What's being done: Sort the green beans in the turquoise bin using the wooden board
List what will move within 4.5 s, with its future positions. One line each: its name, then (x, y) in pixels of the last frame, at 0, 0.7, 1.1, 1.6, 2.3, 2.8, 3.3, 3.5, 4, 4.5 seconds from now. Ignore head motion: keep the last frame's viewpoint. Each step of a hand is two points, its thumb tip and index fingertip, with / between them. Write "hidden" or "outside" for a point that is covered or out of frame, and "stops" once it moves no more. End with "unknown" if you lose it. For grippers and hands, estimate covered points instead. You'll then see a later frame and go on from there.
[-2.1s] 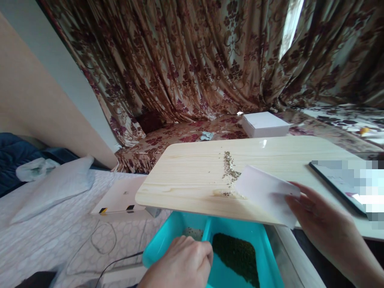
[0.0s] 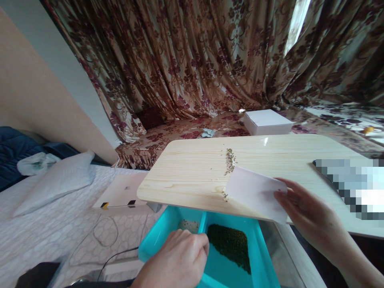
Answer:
white plastic scraper card: (257, 194) (256, 196) (254, 197) (256, 195) (258, 200) (255, 200) (240, 203) (257, 193) (249, 193) (247, 206)
turquoise divided bin: (206, 247) (205, 247) (204, 246) (204, 247) (203, 248) (203, 248) (201, 249) (198, 248) (200, 248) (201, 246)
right hand: (271, 192)/(269, 182) (272, 194)/(267, 182) (270, 194)/(264, 183) (271, 195)/(266, 183) (272, 199)/(273, 188) (271, 199)/(269, 188) (252, 198)/(251, 190) (269, 193)/(269, 182) (262, 190)/(264, 180) (260, 204)/(257, 194)

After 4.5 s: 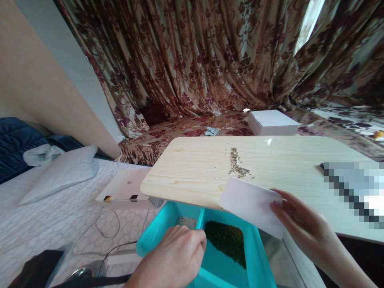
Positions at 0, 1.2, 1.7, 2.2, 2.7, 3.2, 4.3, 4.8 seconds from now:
white plastic scraper card: (252, 206) (280, 191) (289, 199) (283, 200) (278, 196) (277, 198) (274, 200) (268, 197)
turquoise divided bin: (203, 244) (212, 247) (213, 248) (214, 247) (214, 247) (213, 246) stops
left hand: (196, 241)/(201, 256) (206, 251)/(213, 267) (204, 249)/(211, 264) (207, 249)/(212, 263) (207, 247)/(212, 263) (206, 245)/(210, 262) stops
right hand: (266, 205)/(262, 195) (299, 190)/(298, 184) (310, 199)/(309, 189) (303, 198)/(300, 185) (295, 195)/(293, 183) (294, 198)/(294, 186) (292, 198)/(286, 185) (284, 195)/(279, 183)

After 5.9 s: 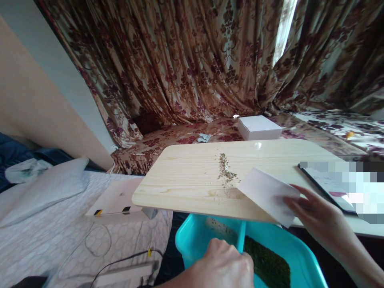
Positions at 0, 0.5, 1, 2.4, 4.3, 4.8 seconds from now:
white plastic scraper card: (268, 196) (242, 209) (226, 203) (247, 184) (264, 199) (268, 199)
turquoise divided bin: (245, 256) (249, 257) hidden (214, 252) hidden hidden
left hand: (240, 281)/(236, 283) outside/(253, 287) unknown
right hand: (281, 198)/(284, 188) (253, 204)/(250, 194) (237, 197)/(233, 191) (256, 178)/(255, 173) (283, 193)/(274, 186) (289, 191)/(275, 185)

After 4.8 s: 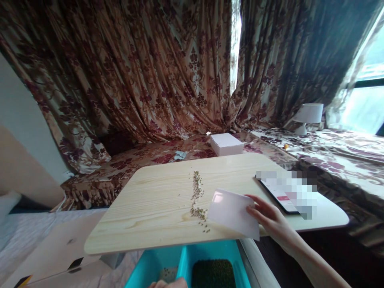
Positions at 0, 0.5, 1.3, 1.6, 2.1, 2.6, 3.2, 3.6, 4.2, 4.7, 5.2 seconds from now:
white plastic scraper card: (233, 213) (234, 213) (223, 211) (223, 220) (229, 212) (224, 210) (227, 215) (228, 217) (223, 221) (217, 221) (225, 211)
turquoise divided bin: hidden (185, 285) outside outside outside outside outside outside outside outside outside
right hand: (246, 203)/(239, 197) (245, 204)/(242, 197) (233, 203)/(230, 197) (233, 210)/(227, 202) (238, 204)/(236, 198) (232, 203)/(231, 196) (237, 205)/(233, 199) (238, 208)/(235, 201) (233, 210)/(228, 203) (223, 211)/(220, 205) (234, 205)/(233, 199)

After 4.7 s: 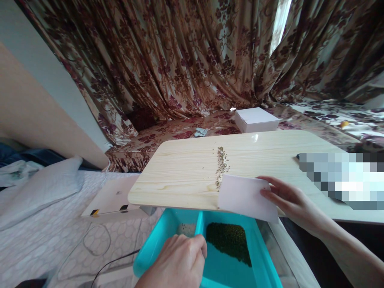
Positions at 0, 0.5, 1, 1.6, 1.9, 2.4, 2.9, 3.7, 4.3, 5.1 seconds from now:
white plastic scraper card: (247, 197) (258, 189) (262, 182) (257, 187) (264, 191) (262, 194) (262, 195) (258, 194) (257, 193) (252, 188)
left hand: (196, 248)/(204, 261) (203, 252)/(212, 266) (204, 251)/(211, 264) (204, 249)/(211, 263) (203, 249)/(211, 263) (201, 249)/(210, 261) (202, 247)/(210, 262) (202, 247)/(209, 262) (199, 246)/(206, 261) (199, 246)/(206, 261)
right hand: (259, 188)/(250, 182) (272, 184)/(268, 177) (277, 177)/(276, 171) (268, 181)/(266, 175) (280, 183)/(275, 176) (277, 187)/(273, 180) (278, 187)/(271, 179) (272, 189)/(267, 182) (273, 187)/(267, 179) (264, 182)/(264, 176)

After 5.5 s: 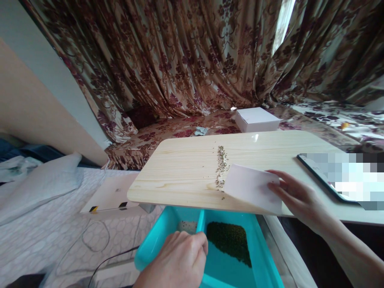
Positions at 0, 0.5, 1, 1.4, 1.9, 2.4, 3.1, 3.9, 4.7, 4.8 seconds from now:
white plastic scraper card: (253, 189) (249, 189) (251, 191) (246, 190) (235, 189) (239, 186) (237, 191) (279, 191) (237, 207) (244, 200)
turquoise divided bin: (203, 245) (203, 244) (202, 244) (202, 244) (194, 243) (192, 243) (195, 243) (205, 244) (238, 250) (235, 249)
left hand: (197, 244)/(205, 258) (197, 243)/(205, 258) (197, 245)/(204, 258) (196, 244)/(204, 258) (187, 242)/(195, 255) (185, 241)/(194, 254) (188, 239)/(196, 253) (199, 245)/(205, 259) (237, 269)/(238, 274) (230, 267)/(233, 273)
right hand: (264, 181)/(261, 175) (261, 181)/(257, 176) (264, 185)/(258, 179) (261, 185)/(254, 177) (245, 183)/(243, 178) (250, 181)/(249, 173) (248, 183)/(246, 178) (296, 190)/(296, 180) (249, 198)/(246, 193) (260, 195)/(255, 186)

